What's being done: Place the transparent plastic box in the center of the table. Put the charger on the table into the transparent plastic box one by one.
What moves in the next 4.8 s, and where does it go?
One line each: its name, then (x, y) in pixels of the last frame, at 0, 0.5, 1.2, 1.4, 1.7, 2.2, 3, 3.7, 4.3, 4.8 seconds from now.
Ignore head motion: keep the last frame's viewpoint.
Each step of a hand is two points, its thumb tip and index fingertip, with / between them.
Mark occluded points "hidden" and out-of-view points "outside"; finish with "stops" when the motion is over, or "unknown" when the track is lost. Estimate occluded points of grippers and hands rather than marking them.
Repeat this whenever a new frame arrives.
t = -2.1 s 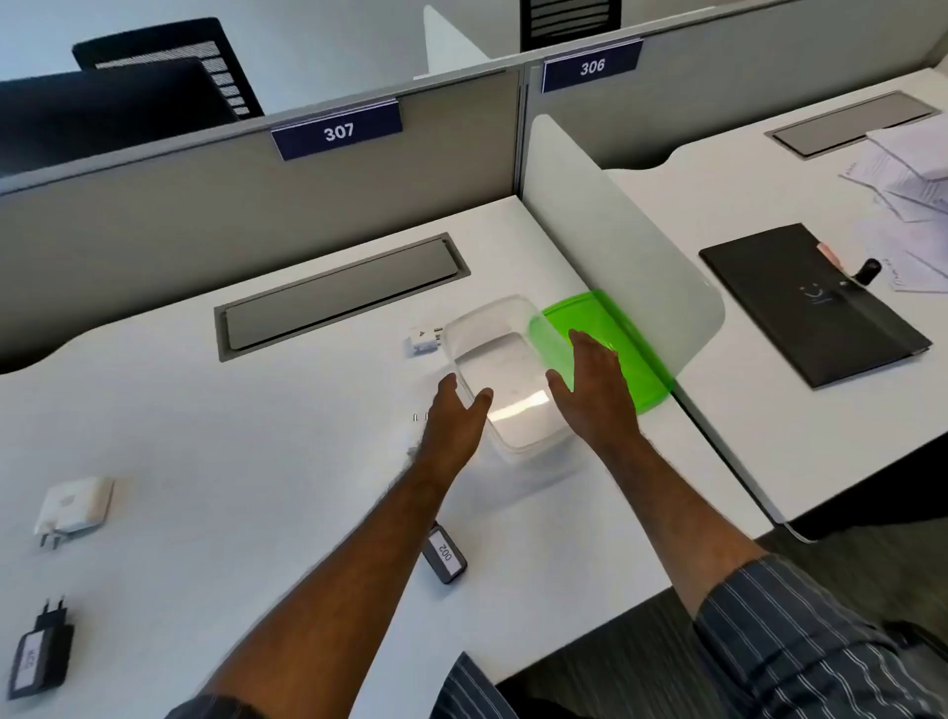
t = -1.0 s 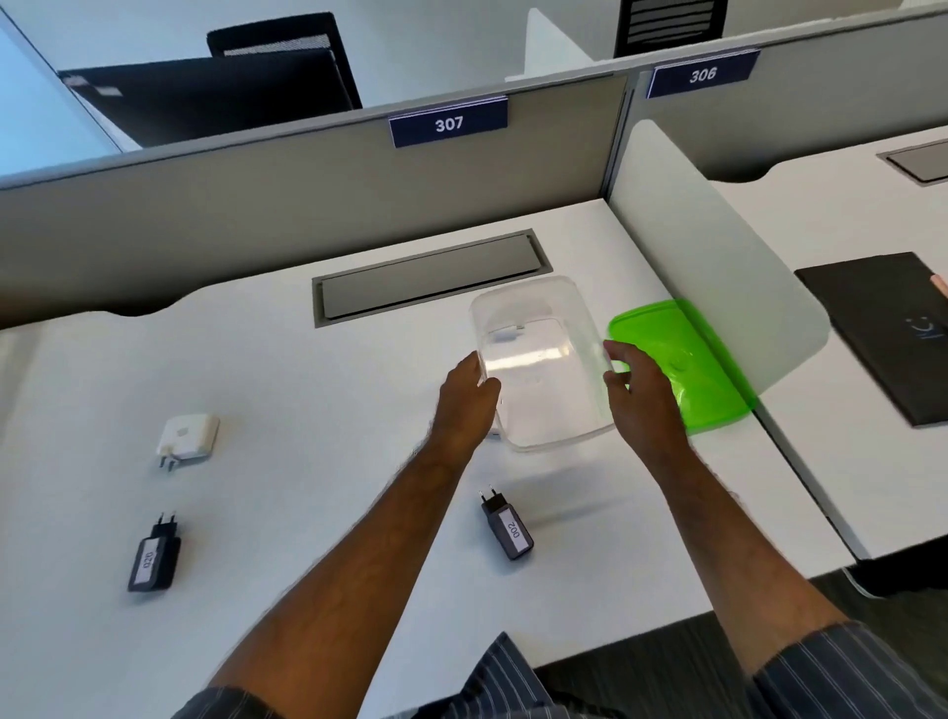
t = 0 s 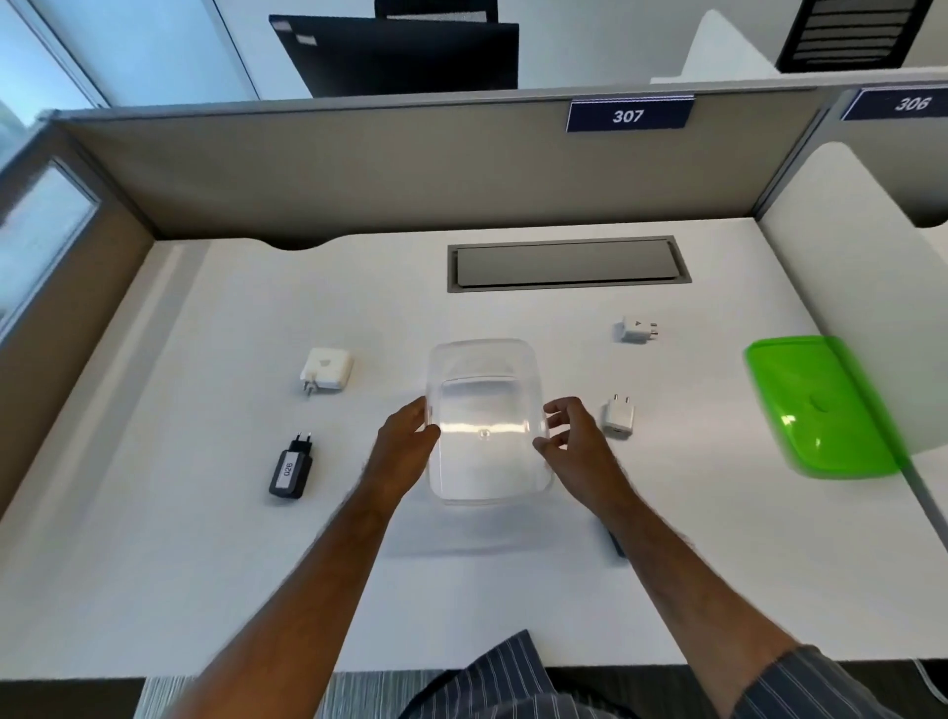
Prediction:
transparent plastic box: (486, 421) (471, 434) stops
large white square charger: (326, 369) (326, 369) (326, 369) (326, 369) (326, 369) (326, 369) (314, 369) (317, 367) (416, 400) (451, 442)
left hand: (434, 432)/(454, 412) (421, 442)/(431, 418) (301, 455)/(284, 428) (257, 471)/(237, 449) (233, 486)/(211, 464) (245, 479)/(215, 461) (246, 479)/(218, 457) (246, 478)/(222, 457) (284, 450)/(258, 424) (406, 429)/(402, 417)
right hand: (535, 442)/(543, 416) (517, 451)/(526, 428) (435, 442)/(436, 414) (398, 441)/(397, 416) (349, 434)/(344, 414) (304, 411)/(302, 391) (313, 394)/(320, 348) (312, 397)/(329, 345) (414, 428)/(429, 383) (450, 475)/(453, 417)

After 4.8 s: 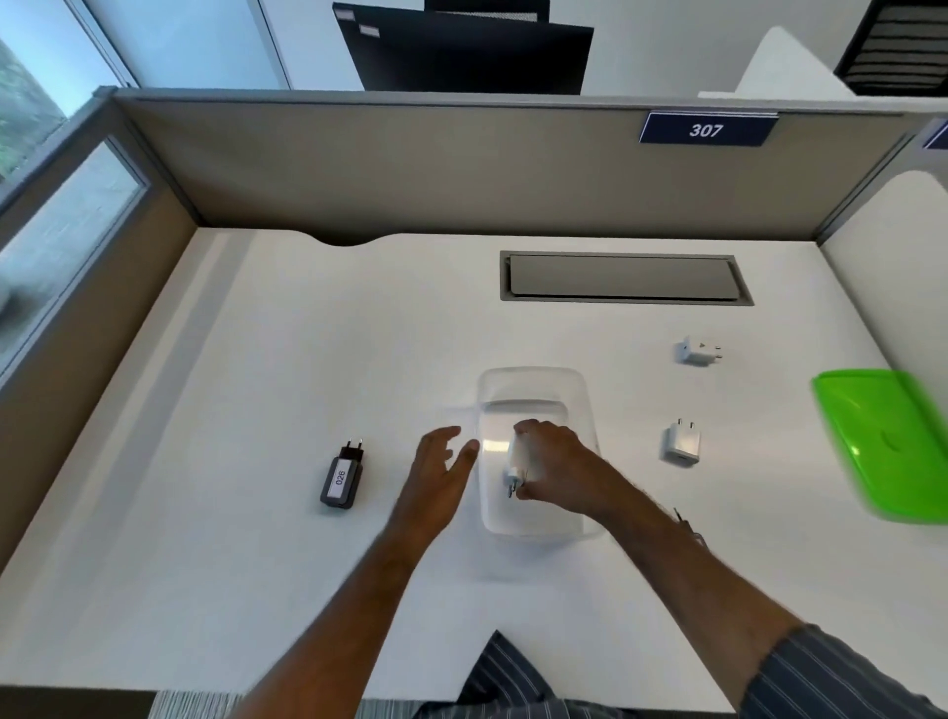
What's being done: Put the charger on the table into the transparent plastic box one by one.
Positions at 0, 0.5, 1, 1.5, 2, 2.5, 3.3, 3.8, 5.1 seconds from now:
large white square charger: (517, 461) (504, 495) (500, 498) (509, 497) stops
black charger labeled 026: (342, 479) (342, 479) (342, 479) (342, 479) (342, 479) (338, 477) (348, 473) (387, 445) (547, 496)
left hand: (471, 445)/(462, 430) (477, 448)/(483, 439) (477, 448)/(477, 438) (352, 472)/(340, 448) (304, 520)/(275, 498) (305, 524)/(273, 497) (308, 524)/(274, 496) (307, 522)/(277, 495) (434, 491)/(401, 462)
right hand: (516, 496)/(518, 434) (509, 527)/(502, 463) (502, 528)/(490, 467) (487, 461)/(493, 435) (402, 482)/(401, 459) (334, 509)/(350, 448) (333, 511)/(350, 429) (373, 487)/(398, 394) (560, 522)/(557, 465)

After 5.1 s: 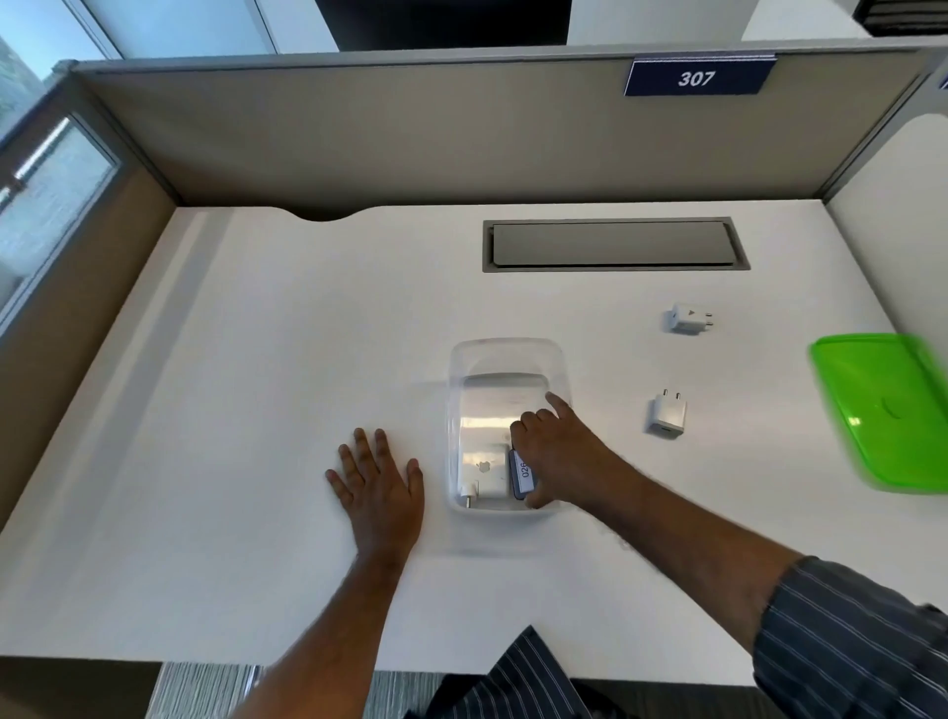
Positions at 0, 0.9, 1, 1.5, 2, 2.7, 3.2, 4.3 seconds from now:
black charger labeled 002: (666, 523) (666, 523) (666, 523) (666, 523) (666, 522) (577, 407) (492, 407) (491, 423)
right hand: (533, 497)/(533, 440) (543, 441)/(549, 405) (579, 420)/(588, 391) (649, 514)/(675, 487) (658, 541)/(677, 517) (567, 422)/(570, 386) (508, 413)/(501, 394) (514, 420)/(492, 400)

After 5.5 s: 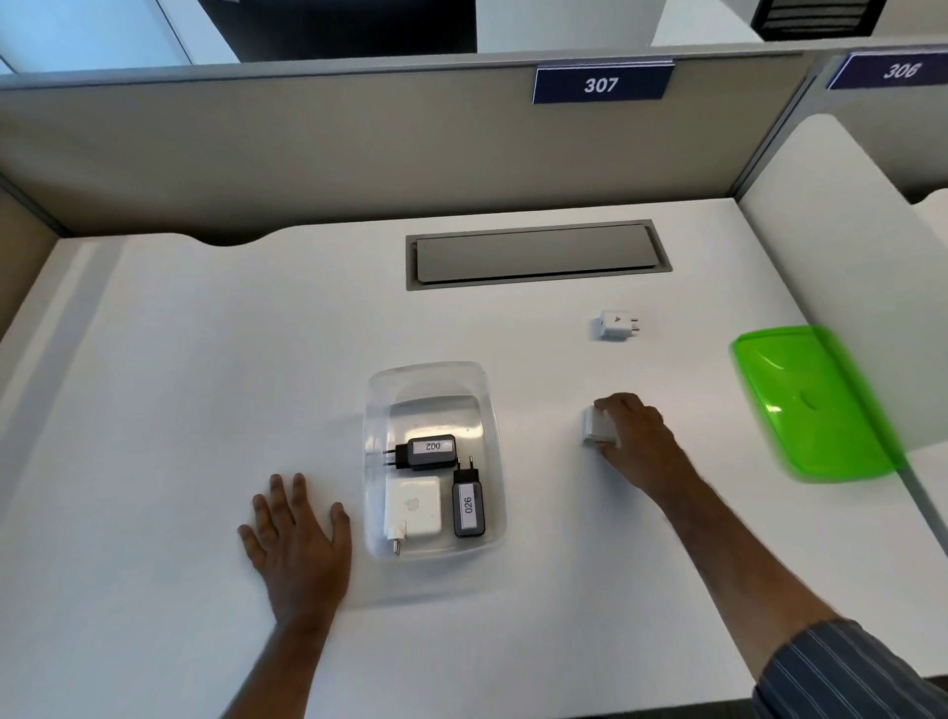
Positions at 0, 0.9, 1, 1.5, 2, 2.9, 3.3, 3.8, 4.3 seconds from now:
small white charger: (600, 426) (468, 383) (458, 394) (452, 424) (460, 427) (472, 433) stops
small white charger: (618, 325) (618, 325) (618, 325) (618, 325) (618, 325) (618, 325) (618, 325) (606, 332) (574, 354)
right hand: (597, 449)/(601, 411) (470, 410)/(473, 368) (461, 416)/(458, 382) (475, 421)/(465, 421) (482, 429)/(470, 430) (558, 366)/(561, 354) (594, 367)/(618, 322) (615, 348)/(615, 333) (576, 372)/(582, 350)

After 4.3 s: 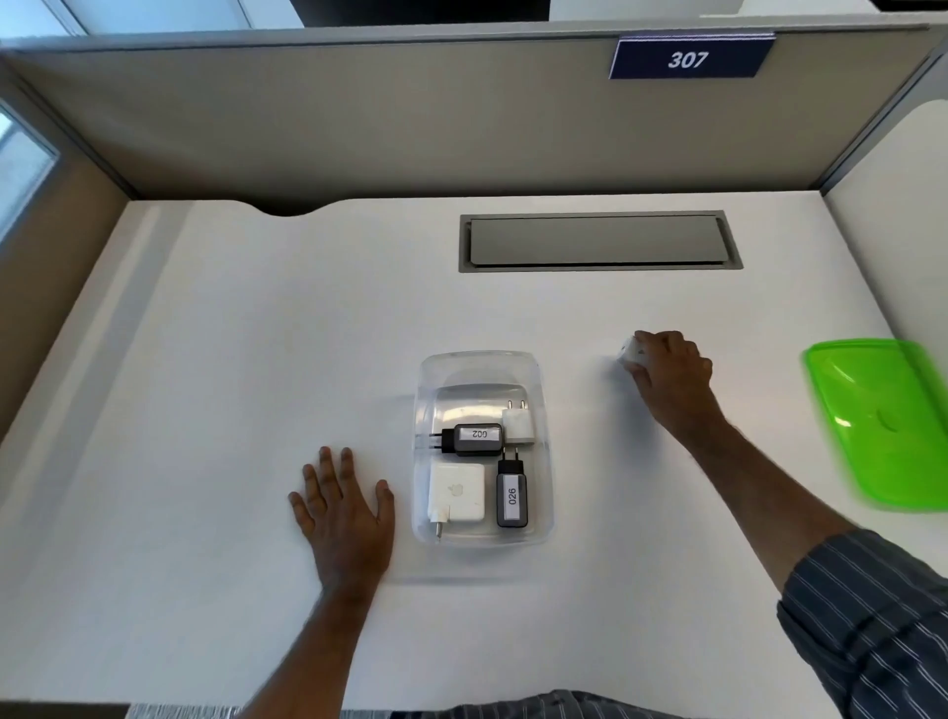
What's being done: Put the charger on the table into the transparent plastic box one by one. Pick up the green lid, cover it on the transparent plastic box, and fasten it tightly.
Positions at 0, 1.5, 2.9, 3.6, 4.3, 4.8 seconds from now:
small white charger: (634, 351) (441, 406) hidden (484, 410) stops
left hand: (377, 488)/(341, 456) (375, 482)/(340, 447) (502, 398)/(485, 354) (766, 441)/(751, 397) (893, 448)/(844, 414) (884, 422)/(880, 404)
right hand: (636, 371)/(643, 348) (463, 412)/(459, 396) (711, 464)/(741, 433) (919, 496)/outside outside outside

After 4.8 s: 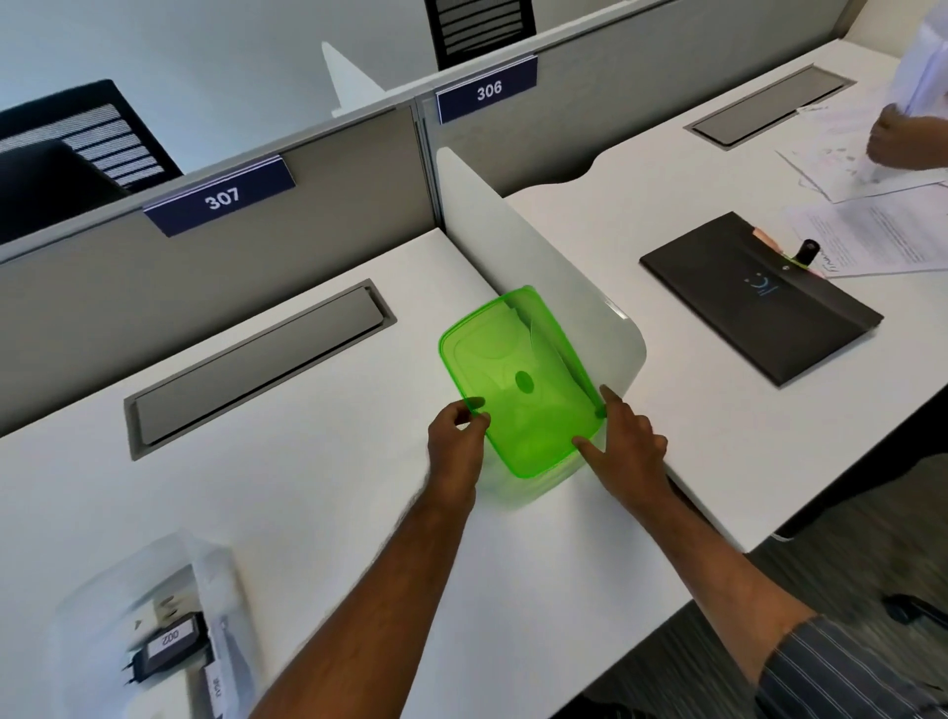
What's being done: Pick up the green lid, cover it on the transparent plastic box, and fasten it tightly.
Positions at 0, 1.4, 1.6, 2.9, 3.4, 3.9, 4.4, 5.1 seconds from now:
green plastic lid: (523, 383) (253, 592) (227, 614) (233, 611) (236, 612) (241, 613) (233, 614) (225, 617)
left hand: (484, 419)/(481, 403) (104, 678)/(49, 649) (50, 709)/outside (67, 689)/(34, 671) (66, 691)/(41, 668) (67, 690)/(43, 666) outside outside
right hand: (577, 441)/(606, 396) (249, 564)/(249, 526) (204, 604)/(208, 546) (162, 594)/(183, 572) (133, 523)/(158, 541) (146, 527)/(168, 538) (134, 548)/(162, 534) (93, 638)/(126, 558)

